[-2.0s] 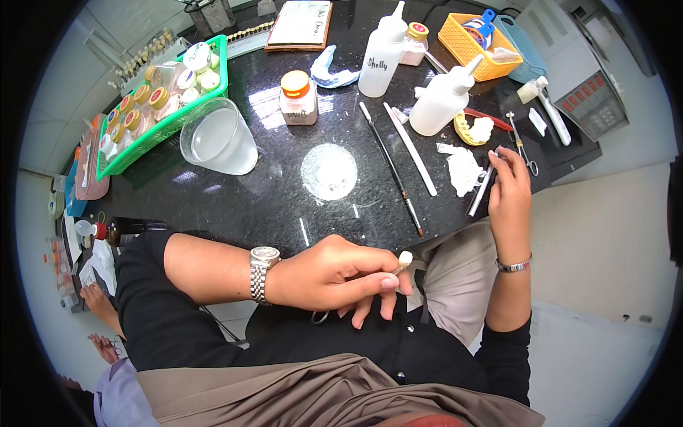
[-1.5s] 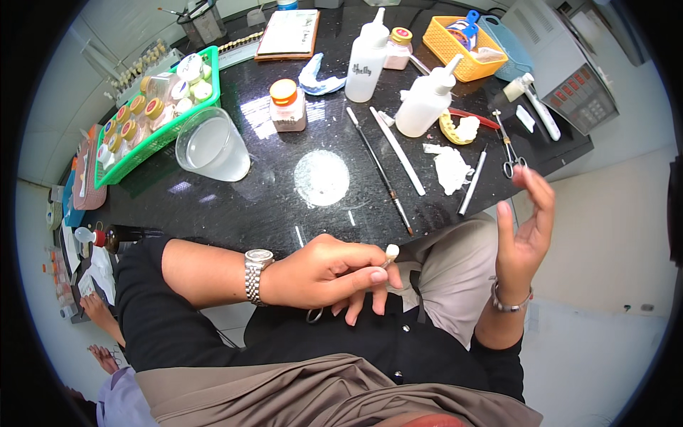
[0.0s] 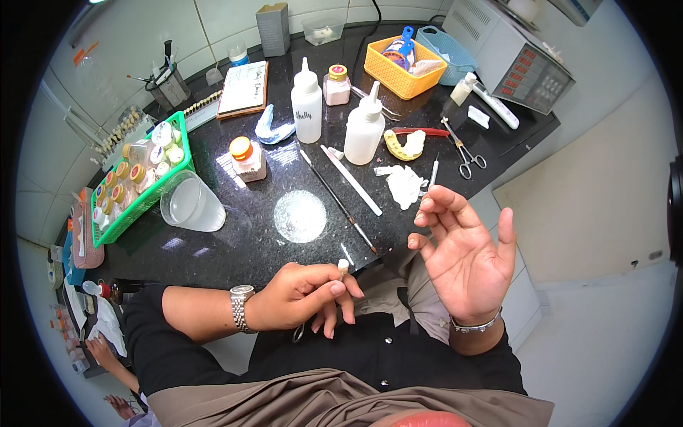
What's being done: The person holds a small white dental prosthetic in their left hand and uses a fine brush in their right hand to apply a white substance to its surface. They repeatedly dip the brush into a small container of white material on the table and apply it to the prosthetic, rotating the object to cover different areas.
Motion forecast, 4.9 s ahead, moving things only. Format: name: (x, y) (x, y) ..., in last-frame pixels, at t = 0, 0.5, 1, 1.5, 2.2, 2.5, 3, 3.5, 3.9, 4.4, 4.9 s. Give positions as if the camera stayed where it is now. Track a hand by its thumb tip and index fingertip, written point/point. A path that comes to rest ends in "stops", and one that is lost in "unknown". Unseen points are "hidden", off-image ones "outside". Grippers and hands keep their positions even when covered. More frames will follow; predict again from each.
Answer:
white dental crown clamped in metal forceps: (343, 266) (347, 263) (350, 266) (348, 267) (348, 270) (349, 270) (355, 267) (362, 275) (369, 280) (367, 292) (373, 295)
fine black-handled brush: (338, 201) (338, 201) (338, 201) (338, 201) (338, 201) (338, 201) (338, 201) (338, 201) (319, 195) (269, 95) (269, 103)
left hand: (339, 285)/(357, 295) (342, 285)/(359, 294) (344, 287)/(361, 295) (343, 288)/(360, 296) (342, 289)/(359, 298) (342, 285)/(359, 300) (347, 286)/(362, 297) (351, 295)/(365, 306) (354, 302)/(371, 311) (351, 313)/(366, 324) (357, 314)/(371, 323)
right hand: (513, 209)/(436, 193) (568, 363)/(554, 311) (544, 401)/(551, 345) (508, 225)/(494, 178) (408, 191)/(403, 181) (413, 191)/(412, 176) (473, 219)/(484, 206) (396, 229)/(394, 212) (362, 215)/(345, 190) (254, 147)/(245, 110) (245, 127)/(253, 102)

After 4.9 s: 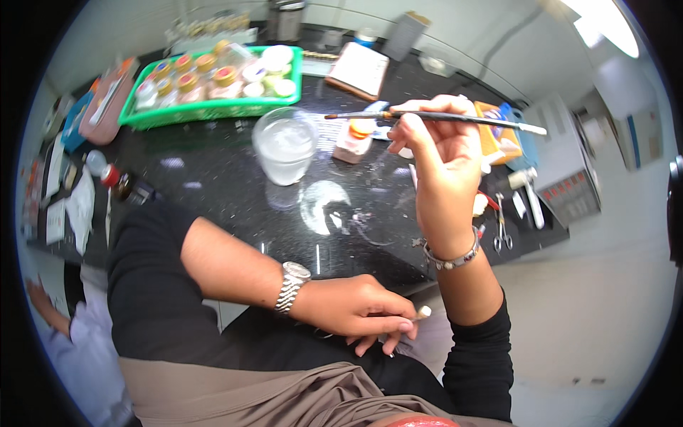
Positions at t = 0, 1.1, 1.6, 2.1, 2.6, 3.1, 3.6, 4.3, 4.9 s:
white dental crown clamped in metal forceps: (424, 313) hidden (389, 296) (398, 302) (398, 299) (399, 293) (411, 283) (395, 272) (398, 275)
fine black-handled brush: (443, 116) (505, 275) (507, 268) (507, 265) (510, 256) (510, 267) (513, 255) stops
right hand: (411, 120)/(430, 105) (488, 262)/(498, 261) (491, 255)/(500, 256) (497, 259)/(507, 254) (488, 244)/(495, 247) (506, 258)/(508, 259) (497, 237)/(502, 236) stops

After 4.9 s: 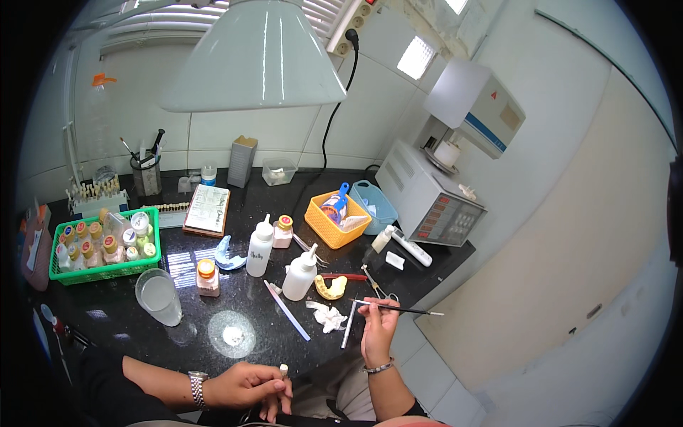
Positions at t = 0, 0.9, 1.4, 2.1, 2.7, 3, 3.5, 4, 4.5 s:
white dental crown clamped in metal forceps: (284, 369) (288, 370) (285, 379) (266, 372) (261, 367) (281, 384) (302, 376) (307, 379) (309, 379)
fine black-handled brush: (398, 309) (401, 307) (401, 305) (398, 302) (399, 305) (398, 312) (305, 324) (295, 315) (283, 320)
left hand: (278, 385)/(286, 397) (282, 385)/(290, 398) (282, 392)/(287, 407) (269, 383)/(275, 396) (265, 375)/(270, 394) (280, 392)/(289, 402) (291, 396)/(296, 402) (294, 398)/(299, 406) (296, 399)/(303, 404)
right hand: (374, 303)/(380, 300) (377, 303)/(383, 300) (385, 300)/(390, 298) (385, 299)/(389, 296) (379, 303)/(385, 300) (391, 310)/(393, 304) (289, 330)/(299, 317) (271, 329)/(278, 314) (261, 335)/(267, 319)

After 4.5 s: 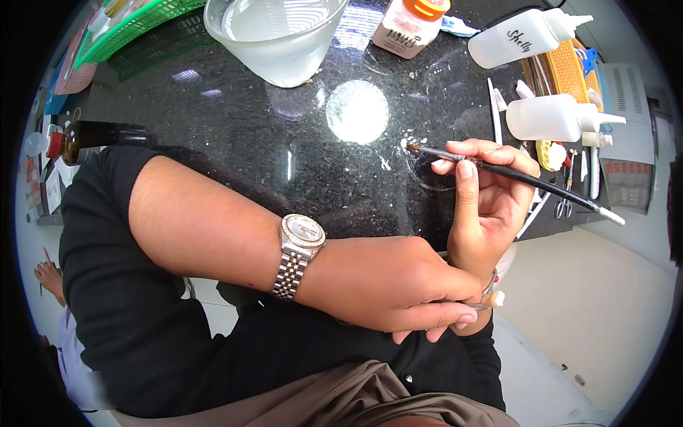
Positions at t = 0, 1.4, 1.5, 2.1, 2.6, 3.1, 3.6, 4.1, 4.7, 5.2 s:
white dental crown clamped in metal forceps: (496, 299) (493, 296) (494, 296) (493, 297) (494, 295) (495, 294) (497, 294) (494, 295) (484, 285) (492, 282)
fine black-handled brush: (518, 175) (524, 179) (520, 180) (515, 182) (525, 191) (514, 187) (512, 189) (511, 192) (514, 188) (528, 191)
right hand: (457, 166)/(491, 152) (467, 167)/(498, 156) (461, 169)/(494, 157) (456, 169)/(485, 157) (473, 172)/(502, 163) (463, 174)/(492, 163) (458, 173)/(486, 164) (459, 175)/(490, 167) (470, 170)/(485, 163) (482, 174)/(499, 167)

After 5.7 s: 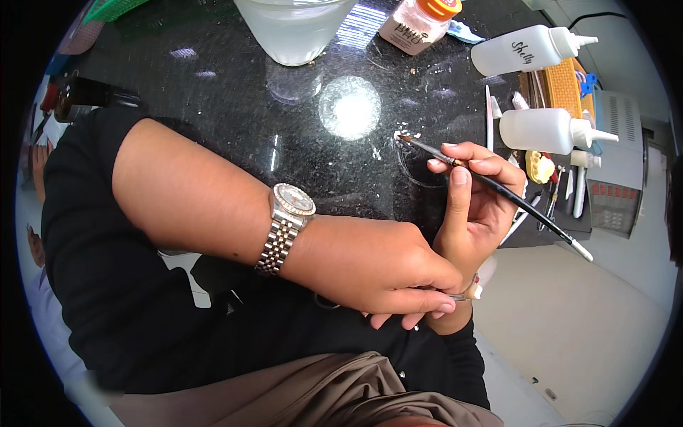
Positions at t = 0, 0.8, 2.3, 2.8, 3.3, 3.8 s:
white dental crown clamped in metal forceps: (475, 291) (479, 289) (434, 259) (429, 259) (428, 269) (432, 274)
fine black-handled brush: (499, 189) (501, 192) (542, 264) (546, 262) (545, 252) (543, 254)
left hand: (443, 309)/(427, 314) (444, 309)/(430, 313) (423, 282)/(406, 299) (421, 282)/(406, 298) (419, 292)/(404, 303) (422, 297)/(406, 310)
right hand: (457, 169)/(480, 160) (457, 171)/(481, 162) (536, 250)/(542, 248) (538, 244)/(542, 243) stops

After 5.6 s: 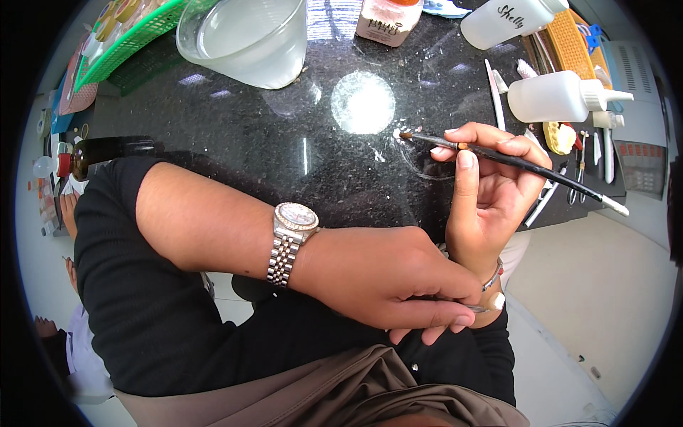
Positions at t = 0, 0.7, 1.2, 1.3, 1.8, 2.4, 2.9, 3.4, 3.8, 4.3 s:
white dental crown clamped in metal forceps: hidden (486, 300) (469, 276) (465, 279) (459, 314) (463, 306) stops
fine black-handled brush: (518, 162) (538, 177) (575, 299) (572, 308) (567, 322) (560, 344) (558, 340) (558, 345) (559, 341) (557, 352)
right hand: (460, 154)/(504, 138) (510, 170)/(549, 159) (584, 306)/(594, 289) (581, 312)/(591, 294) (573, 332)/(596, 300) (564, 361)/(591, 325) (561, 355)/(592, 325) (556, 364)/(589, 329) (557, 365)/(591, 325) (551, 378)/(589, 339)

